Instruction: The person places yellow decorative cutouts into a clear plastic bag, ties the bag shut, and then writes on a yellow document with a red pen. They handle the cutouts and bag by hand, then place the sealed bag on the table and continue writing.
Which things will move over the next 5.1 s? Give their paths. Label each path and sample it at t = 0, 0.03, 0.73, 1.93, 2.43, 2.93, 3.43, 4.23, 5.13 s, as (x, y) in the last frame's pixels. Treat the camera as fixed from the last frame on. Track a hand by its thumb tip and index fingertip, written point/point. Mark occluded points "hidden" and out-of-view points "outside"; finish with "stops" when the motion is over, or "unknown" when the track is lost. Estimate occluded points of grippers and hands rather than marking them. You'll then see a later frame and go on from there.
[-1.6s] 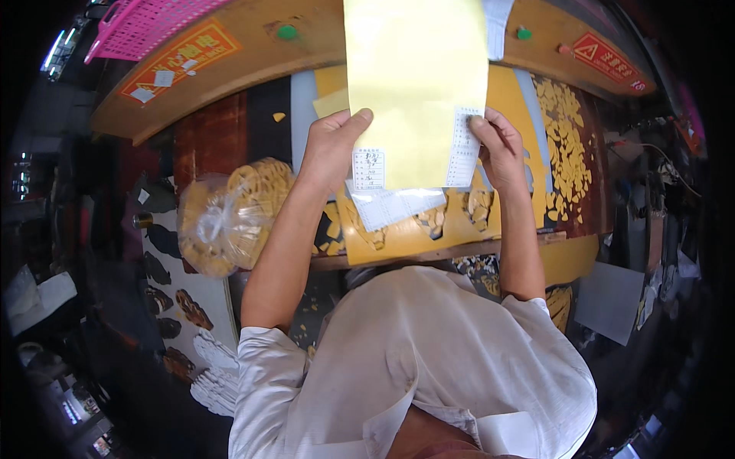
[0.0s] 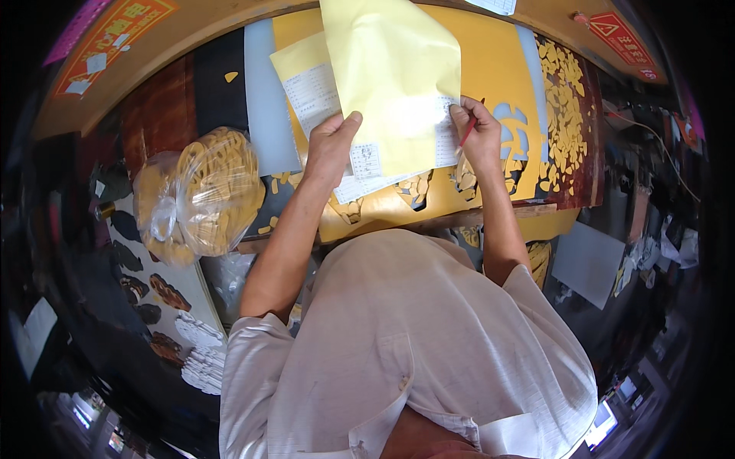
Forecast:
pale yellow label backing sheet: (393, 83) (390, 82) (391, 98) (384, 95) (382, 95) (388, 90) (384, 90) (380, 91) (404, 90)
small white label sticker: (447, 114) (446, 113) (448, 122) (443, 127) (442, 128) (444, 123) (440, 122) (437, 123) (451, 112)
left hand: (359, 113)/(367, 118) (357, 113)/(365, 117) (361, 132)/(365, 130) (356, 137)/(358, 134) (356, 139)/(359, 135) (355, 131)/(360, 127) (352, 131)/(358, 130) (348, 133)/(353, 129) (357, 136)/(358, 133)
right hand: (455, 107)/(453, 101) (455, 106)/(452, 99) (459, 115)/(451, 103) (456, 126)/(447, 109) (453, 125)/(444, 108) (454, 122)/(446, 105) (450, 122)/(443, 107) (448, 123)/(441, 107) (460, 112)/(458, 94)

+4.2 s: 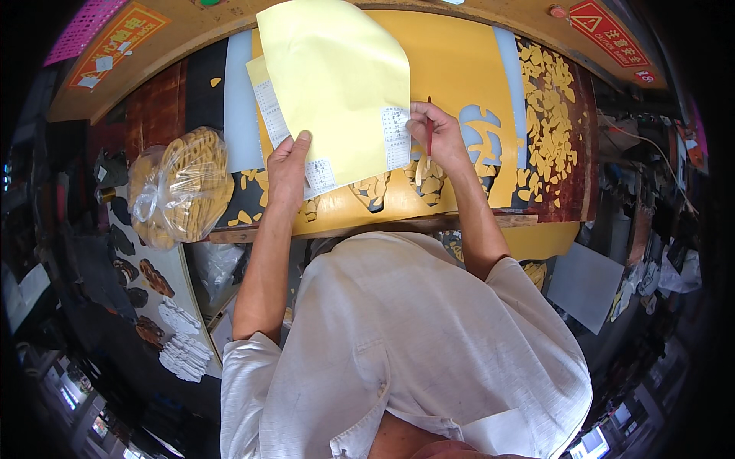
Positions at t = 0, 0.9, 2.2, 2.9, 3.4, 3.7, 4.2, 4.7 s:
pale yellow label backing sheet: (339, 94) (365, 94) (355, 90) (356, 87) (353, 81) stops
red pen: (428, 131) (437, 122) (392, 155) (437, 123) (403, 92) (404, 92) (402, 91) (397, 87)
small white label sticker: (395, 124) (412, 114) (399, 104) stops
left hand: (307, 134)/(315, 132) (316, 137)/(321, 135) (325, 137)/(330, 127) (326, 134)/(325, 124) (356, 95)/(354, 73) stops
right hand: (408, 124)/(402, 109) (424, 114)/(424, 96) (389, 155)/(374, 138) (425, 117)/(419, 102) (398, 95)/(387, 88) (405, 96)/(391, 95) (406, 94)/(387, 91) (397, 90)/(383, 88)

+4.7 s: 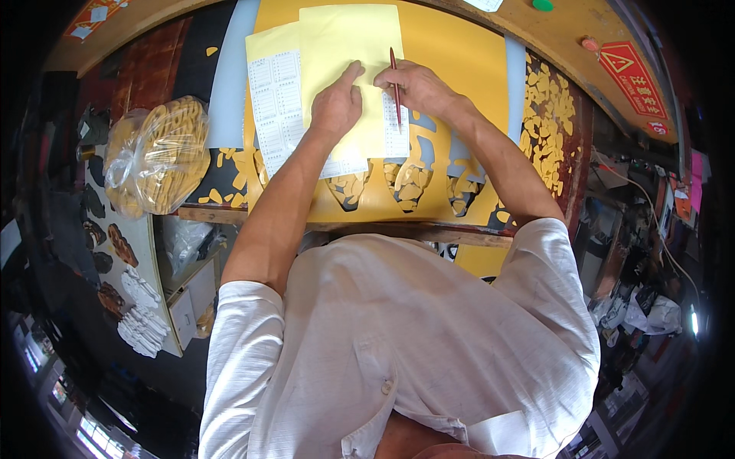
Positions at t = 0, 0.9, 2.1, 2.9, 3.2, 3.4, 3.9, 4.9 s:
red pen: (395, 87) (461, 108) (143, 126) (168, 128) (168, 138) (167, 142) (196, 130) (383, 206)
clear bag of yellow cutouts: (157, 157) (157, 157) (141, 166) (151, 158) (154, 156) (157, 155) (149, 161) (153, 157)
small white label sticker: (392, 106) (411, 125) (130, 181) (143, 169) stops
left hand: (354, 90)/(356, 64) (370, 99)/(364, 77) (140, 204)/(134, 197) (184, 196)/(167, 175) unknown
right hand: (394, 90)/(381, 85) (440, 108)/(429, 85) (140, 131)/(123, 126) (160, 136)/(152, 129) (163, 143)/(156, 138) (161, 147)/(154, 141) (183, 128)/(180, 118) (377, 186)/(384, 164)

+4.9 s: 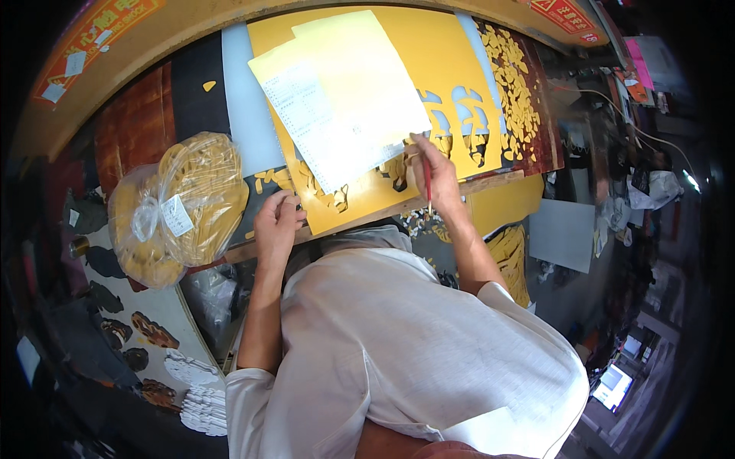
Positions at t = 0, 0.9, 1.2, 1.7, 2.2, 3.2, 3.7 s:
pale yellow label backing sheet: (365, 83) (334, 97) (333, 99) (332, 94) hidden hidden hidden
yellow sheet with white printed form: (308, 115) (283, 117) (287, 126) (287, 87) hidden hidden hidden
red pen: (427, 176) (412, 128) (398, 132) (399, 120) (408, 135) (434, 80) (406, 88)
left hand: (292, 197)/(294, 192) (332, 166)/(323, 176) (320, 148)/(314, 164) (309, 118)/(301, 114) unknown
right hand: (416, 161)/(414, 142) (399, 118)/(400, 98) (389, 121)/(388, 100) (389, 114)/(391, 98) (400, 123)/(403, 106) (422, 65)/(411, 60) (383, 88)/(374, 98)

